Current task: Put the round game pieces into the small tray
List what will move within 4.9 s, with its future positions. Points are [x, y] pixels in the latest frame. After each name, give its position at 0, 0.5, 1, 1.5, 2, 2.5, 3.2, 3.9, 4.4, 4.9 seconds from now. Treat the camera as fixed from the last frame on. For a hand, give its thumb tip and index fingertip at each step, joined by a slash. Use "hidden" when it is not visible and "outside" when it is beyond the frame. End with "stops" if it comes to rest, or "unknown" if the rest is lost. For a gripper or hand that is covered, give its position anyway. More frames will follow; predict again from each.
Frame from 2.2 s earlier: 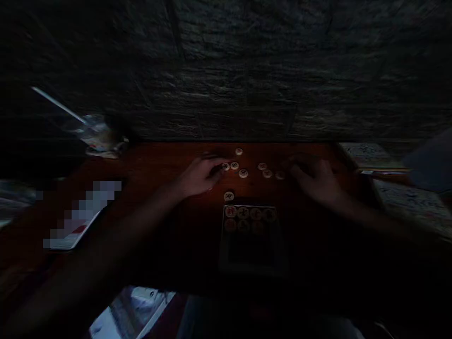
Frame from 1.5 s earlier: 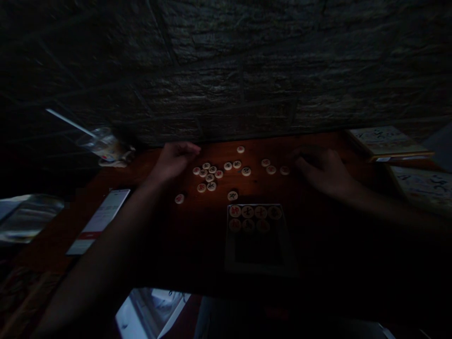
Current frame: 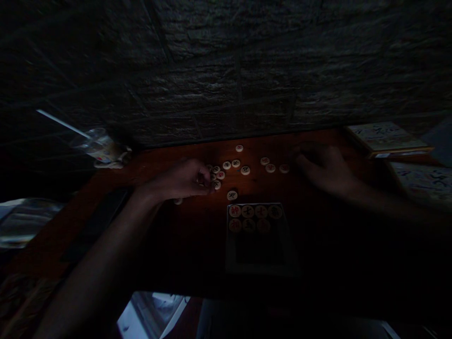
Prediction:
round wooden game piece: [217, 186] [225, 182] [252, 168] [272, 161] [246, 160] [248, 160] hidden hidden [238, 164] [250, 162]
left hand: [213, 192]/[209, 192] [230, 189]/[224, 185] [258, 174]/[243, 168] [270, 164]/[263, 164] [255, 170]/[259, 160] [250, 162]/[253, 160] [251, 165]/[252, 161] unknown
right hand: [294, 155]/[285, 158] [293, 156]/[285, 159] [264, 175]/[258, 171] [262, 171]/[260, 169] [243, 159]/[251, 169] [244, 168]/[248, 171] [229, 156]/[226, 154] [124, 194]/[100, 178] [248, 160]/[247, 166] [247, 163]/[253, 175]

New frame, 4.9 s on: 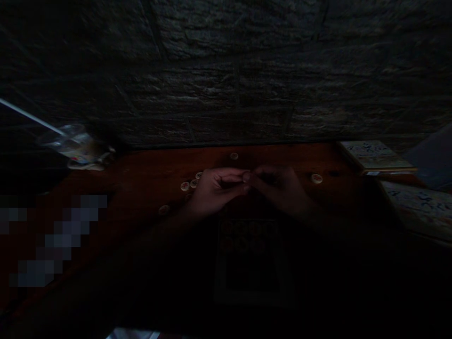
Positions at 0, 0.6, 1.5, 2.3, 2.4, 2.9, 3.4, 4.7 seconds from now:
round wooden game piece: [246, 177] [246, 177] [244, 175] [247, 173] [246, 173] [244, 171] [242, 171] [255, 168]
left hand: [255, 191]/[252, 175] [253, 187]/[252, 171] [249, 174]/[246, 168] [252, 180]/[248, 170] [251, 178]/[247, 169] [247, 171]/[247, 164] [246, 170]/[248, 162] [245, 171]/[245, 176]
right hand: [242, 176]/[247, 187] [241, 180]/[242, 183] [244, 176]/[244, 178] [242, 182]/[244, 176] [242, 182]/[243, 176] [243, 179]/[242, 176] [244, 180]/[243, 171] [252, 177]/[253, 169]

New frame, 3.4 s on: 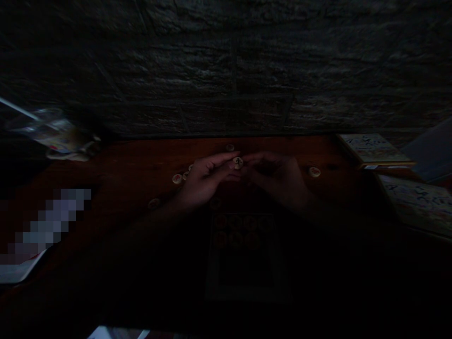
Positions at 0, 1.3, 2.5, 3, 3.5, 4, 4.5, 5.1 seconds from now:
round wooden game piece: [237, 163] [252, 160] hidden hidden hidden hidden [269, 242] [269, 242]
left hand: [242, 162]/[244, 154] [240, 162]/[241, 168] [253, 193]/[257, 202] [253, 194]/[256, 203] [253, 194]/[256, 204] [254, 195]/[257, 205] [208, 145]/[216, 154] [200, 140]/[210, 147]
right hand: [239, 172]/[239, 163] [248, 169]/[249, 161] [291, 249]/[261, 248] [287, 247]/[272, 258] [289, 252]/[259, 254] [295, 251]/[260, 254] [263, 145]/[264, 156] [261, 160]/[253, 173]

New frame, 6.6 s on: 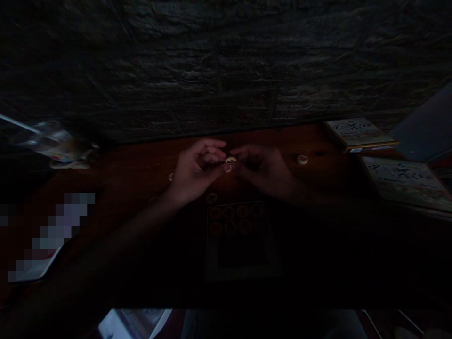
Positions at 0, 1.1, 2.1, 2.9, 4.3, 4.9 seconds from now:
left hand: [234, 169]/[227, 148] [236, 175]/[237, 163] [237, 165]/[234, 160] [239, 177]/[240, 159] [239, 171]/[236, 157] [240, 175]/[239, 160]
right hand: [231, 166]/[228, 157] [226, 168]/[235, 171] [229, 167]/[230, 170] [227, 169]/[234, 169] stops

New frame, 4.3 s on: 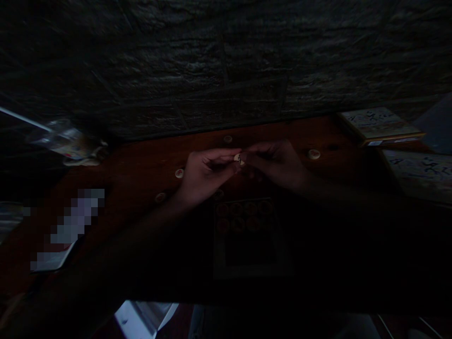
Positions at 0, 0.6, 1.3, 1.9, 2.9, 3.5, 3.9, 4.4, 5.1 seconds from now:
left hand: [246, 167]/[243, 152] [248, 171]/[247, 155] [243, 164]/[242, 152] [244, 168]/[243, 152] [243, 162]/[239, 151] [240, 153]/[237, 150] [243, 154]/[239, 153] [239, 155]/[234, 143] [236, 150]/[232, 147]
right hand: [236, 156]/[239, 164] [234, 162]/[241, 166] [234, 160]/[238, 160] [235, 165]/[233, 163] [236, 163]/[235, 156] [235, 162]/[233, 155] [235, 166]/[233, 152] [237, 170]/[231, 154] [237, 167]/[236, 156]

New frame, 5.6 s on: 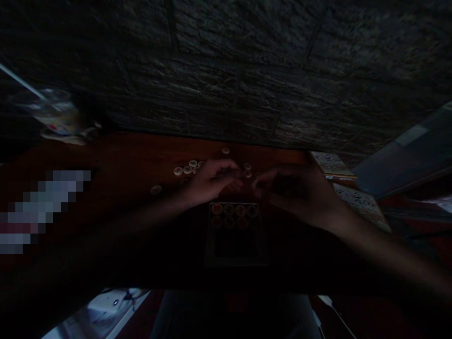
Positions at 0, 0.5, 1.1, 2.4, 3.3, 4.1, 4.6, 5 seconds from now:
round wooden game piece: [178, 170] [178, 170] [178, 170] [178, 170] [184, 166] [235, 157] [231, 164] [232, 162]
left hand: [245, 172]/[243, 178] [246, 178]/[246, 186] [244, 179]/[245, 187] [191, 130]/[194, 132] [192, 110]/[193, 127] [240, 158]/[238, 151] [237, 171]/[239, 159] [237, 168]/[238, 158]
right hand: [255, 195]/[252, 187] [271, 229]/[248, 220] [276, 230]/[254, 228] [239, 165]/[238, 179] [235, 164]/[239, 181] [239, 158]/[232, 158] [231, 162]/[233, 167] [233, 166]/[233, 167]

